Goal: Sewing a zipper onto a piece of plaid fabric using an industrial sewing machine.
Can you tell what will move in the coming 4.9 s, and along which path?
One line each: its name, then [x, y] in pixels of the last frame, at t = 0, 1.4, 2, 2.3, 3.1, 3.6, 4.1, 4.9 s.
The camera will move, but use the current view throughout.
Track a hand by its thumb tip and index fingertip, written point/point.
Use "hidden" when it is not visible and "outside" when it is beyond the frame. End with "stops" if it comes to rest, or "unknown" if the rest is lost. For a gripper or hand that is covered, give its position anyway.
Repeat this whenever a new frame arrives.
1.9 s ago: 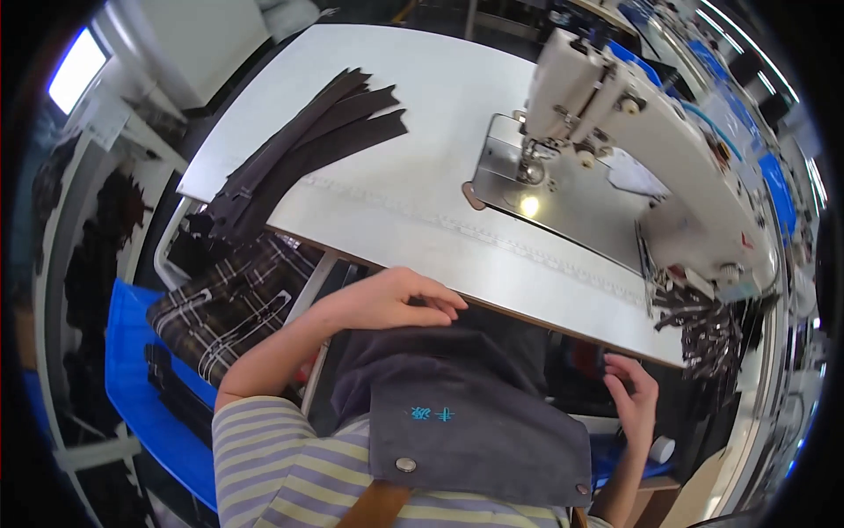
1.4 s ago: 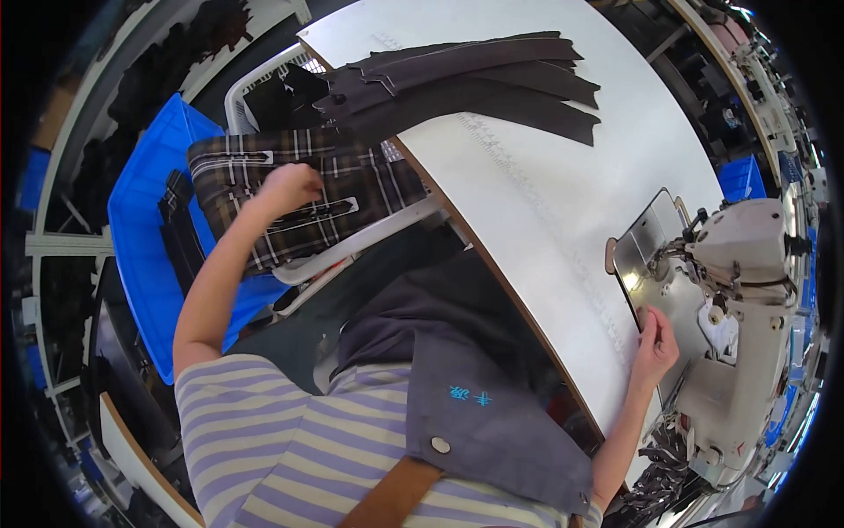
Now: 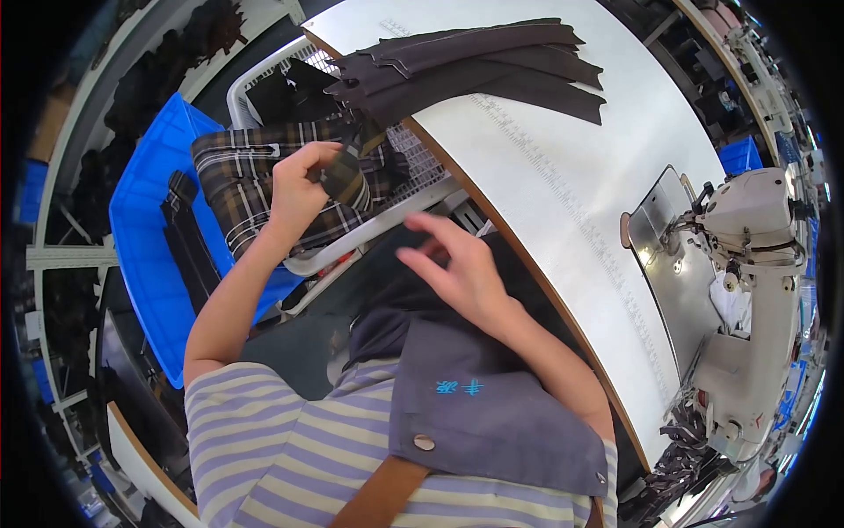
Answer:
plaid fabric panel: [346, 174] [682, 294] [640, 247] [633, 235] [660, 256] [657, 261] [657, 271] [661, 280]
left hand: [339, 172]/[340, 156] [776, 116]/[782, 101] [627, 252]/[644, 242] [648, 203]/[654, 195] [635, 214]/[649, 204] [641, 218]/[654, 208] [631, 251]/[648, 232] [629, 249]/[650, 232]
right hand: [403, 252]/[408, 213] [674, 278]/[682, 258] [585, 319]/[594, 295] [608, 290]/[616, 270] [654, 271]/[661, 246] [650, 282]/[654, 258] [670, 264]/[675, 262] [615, 320]/[628, 312]

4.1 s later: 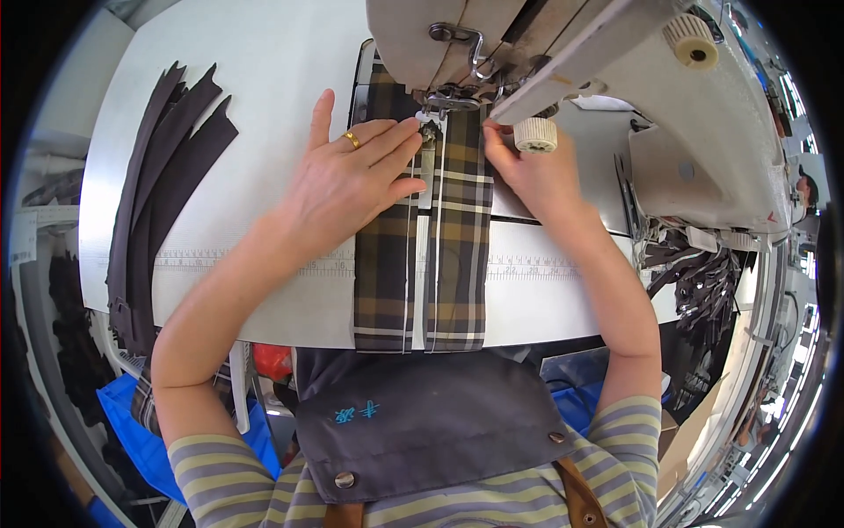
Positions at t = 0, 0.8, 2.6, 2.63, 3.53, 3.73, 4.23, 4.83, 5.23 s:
plaid fabric panel: [425, 209] [429, 223] [436, 227] [436, 227] [422, 210] [424, 211] [425, 212] [425, 212] [410, 216]
brown zipper with metal teeth: hidden hidden [464, 364] [460, 364] [460, 280] [460, 280] [468, 298] [453, 245] [442, 238]
left hand: [411, 182]/[411, 140] [411, 177]/[418, 132] [448, 408]/[469, 374] [446, 406]/[467, 376] [399, 161]/[407, 133] [406, 172]/[414, 138] [465, 364]/[468, 356] [440, 261]/[445, 254] [405, 166]/[412, 147]
right hand: [484, 132]/[490, 123] [451, 282]/[452, 266] [468, 405]/[465, 363] [466, 401]/[455, 353] [483, 237]/[465, 226] [479, 235]/[467, 224] [487, 266]/[471, 252] [472, 179]/[465, 159] [466, 180]/[452, 166]

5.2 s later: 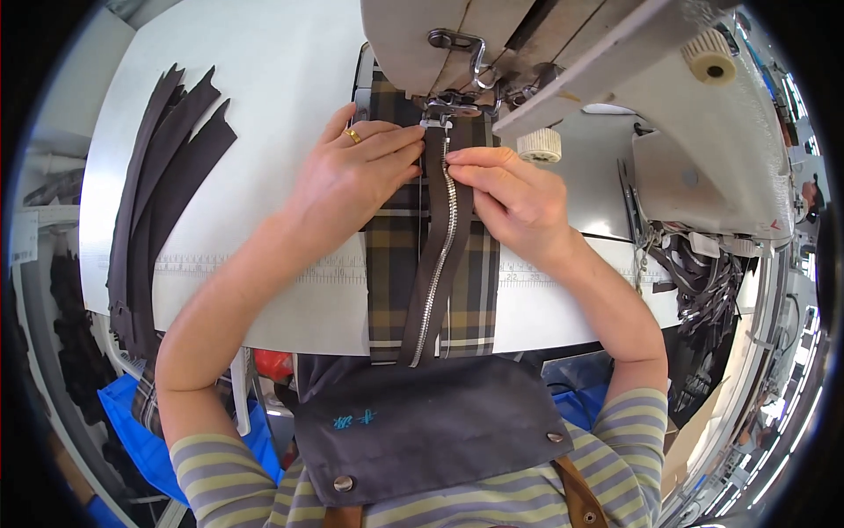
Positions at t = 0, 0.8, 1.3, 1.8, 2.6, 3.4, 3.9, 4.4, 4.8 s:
plaid fabric panel: [411, 222] [415, 215] [414, 212] [423, 219] [415, 214] [410, 212] [449, 227] [457, 240] [457, 240]
brown zipper with metal teeth: [443, 244] [439, 242] [438, 239] [444, 240] [428, 244] [417, 247] [426, 244] stops
dark fabric strip: hidden hidden hidden hidden [151, 158] [293, 259] [296, 307] [377, 261] [381, 256]
left hand: [406, 171]/[414, 151] [396, 166]/[414, 150] [393, 169]/[415, 149] [409, 166]/[426, 148] [149, 141]/[145, 144] [273, 361]/[283, 320] [280, 301]/[291, 252] [380, 174]/[417, 140] [386, 171]/[424, 146]
right hand: [468, 185]/[454, 172] [466, 183]/[444, 162] [463, 180]/[447, 159] [461, 180]/[455, 157] [446, 180]/[444, 159] [429, 178]/[430, 158] [440, 179]/[436, 158] [447, 184]/[445, 161] [446, 189]/[443, 161]

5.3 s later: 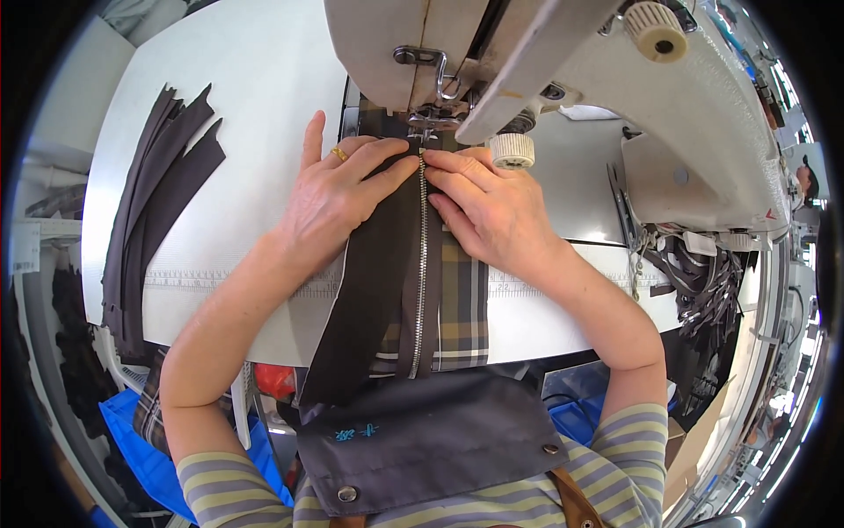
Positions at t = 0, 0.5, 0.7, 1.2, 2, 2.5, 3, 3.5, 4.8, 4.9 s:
plaid fabric panel: [448, 246] [449, 244] [449, 246] [450, 248] [451, 233] stops
left hand: [373, 190]/[409, 161] [386, 194]/[407, 162] [399, 208]/[413, 166] [383, 213]/[414, 166] [397, 210]/[413, 157] [404, 210]/[411, 154] [399, 209]/[411, 153] [397, 205]/[412, 152] [375, 201]/[417, 163] [378, 202]/[418, 164]
right hand: [442, 198]/[434, 177] [442, 198]/[435, 178] [441, 198]/[434, 176] [439, 194]/[425, 154] [478, 194]/[467, 153] [790, 198]/[783, 192] [788, 221]/[780, 211] [541, 212]/[533, 166] [477, 140]/[483, 137] [481, 143]/[490, 144]

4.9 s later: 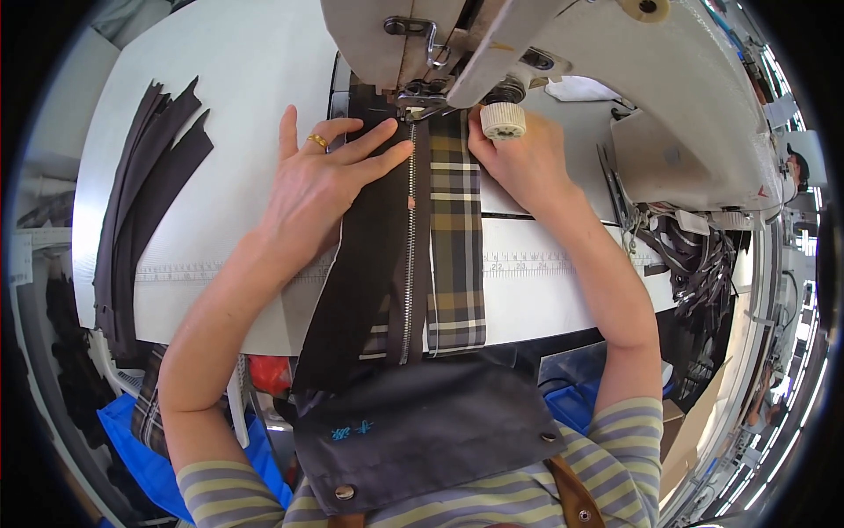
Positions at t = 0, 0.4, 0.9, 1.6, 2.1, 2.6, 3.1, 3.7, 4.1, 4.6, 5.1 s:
plaid fabric panel: [446, 211] [447, 211] [446, 211] [451, 223] [458, 229] [458, 229] [454, 240] [451, 240] [453, 236] [451, 215] [449, 203]
brown zipper with metal teeth: [410, 238] [412, 234] [410, 235] [416, 257] [434, 257] [434, 260] [426, 270] [417, 267] [418, 265] [416, 245] [414, 235]
dark fabric strip: [364, 248] [365, 246] [366, 245] [378, 244] [377, 254] [379, 257] [379, 265] [380, 266] [381, 261] [380, 251] [378, 239]
left hand: [367, 187]/[406, 146] [340, 184]/[406, 145] [338, 165]/[404, 129] [370, 325]/[382, 293] [387, 342]/[391, 312] [386, 345]/[396, 318] [363, 344]/[391, 313] [375, 345]/[394, 316] [372, 347]/[393, 320] [379, 217]/[392, 181] [395, 194]/[398, 150]
right hand: [470, 125]/[479, 126] [469, 143]/[470, 133] [441, 166]/[426, 139] [437, 352]/[418, 342] [422, 356]/[413, 333] [422, 358]/[413, 335] [435, 371]/[430, 364] [421, 375]/[414, 365] [445, 362]/[426, 343] [434, 361]/[410, 339] [435, 358]/[412, 334]

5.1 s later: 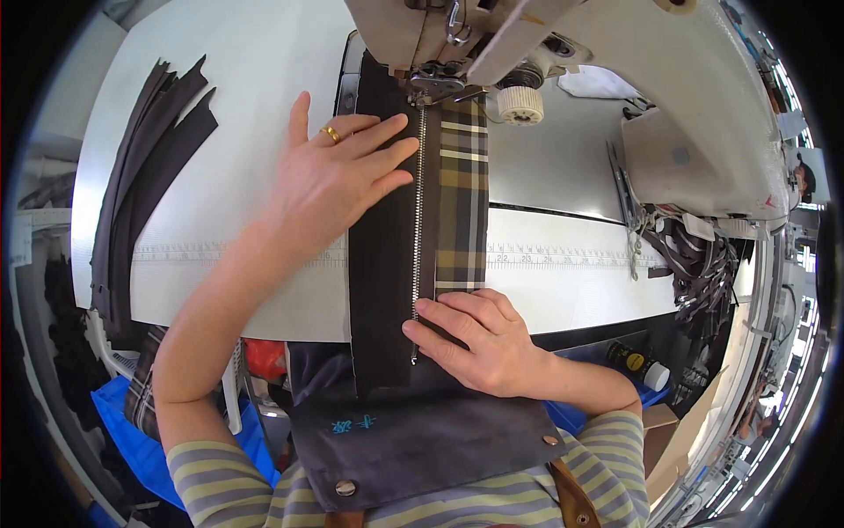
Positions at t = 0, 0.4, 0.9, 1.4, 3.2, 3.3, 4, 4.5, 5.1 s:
plaid fabric panel: [456, 191] [457, 169] [454, 166] [421, 227] [414, 193] [414, 194] [407, 173] [410, 165] [411, 165]
brown zipper with metal teeth: [419, 222] [421, 195] [421, 160] [422, 133] [428, 116] stops
dark fabric strip: [382, 224] [388, 215] [391, 205] [388, 103] [382, 73] [382, 73] [380, 72] [384, 71] [387, 74]
left hand: [402, 180]/[407, 135] [401, 190]/[405, 135] [399, 189]/[407, 138] [395, 177]/[407, 133] [396, 133]/[408, 119] [395, 133]/[407, 118] [399, 114]/[400, 108] [395, 108]/[398, 106] [399, 104]/[400, 101]
right hand: [434, 349]/[412, 323] [427, 341]/[416, 303] [432, 284]/[415, 245] [434, 199]/[420, 165] [442, 129]/[444, 117] [439, 136]/[442, 120] [428, 246]/[425, 214] [418, 231]/[410, 210] [417, 242]/[411, 222]

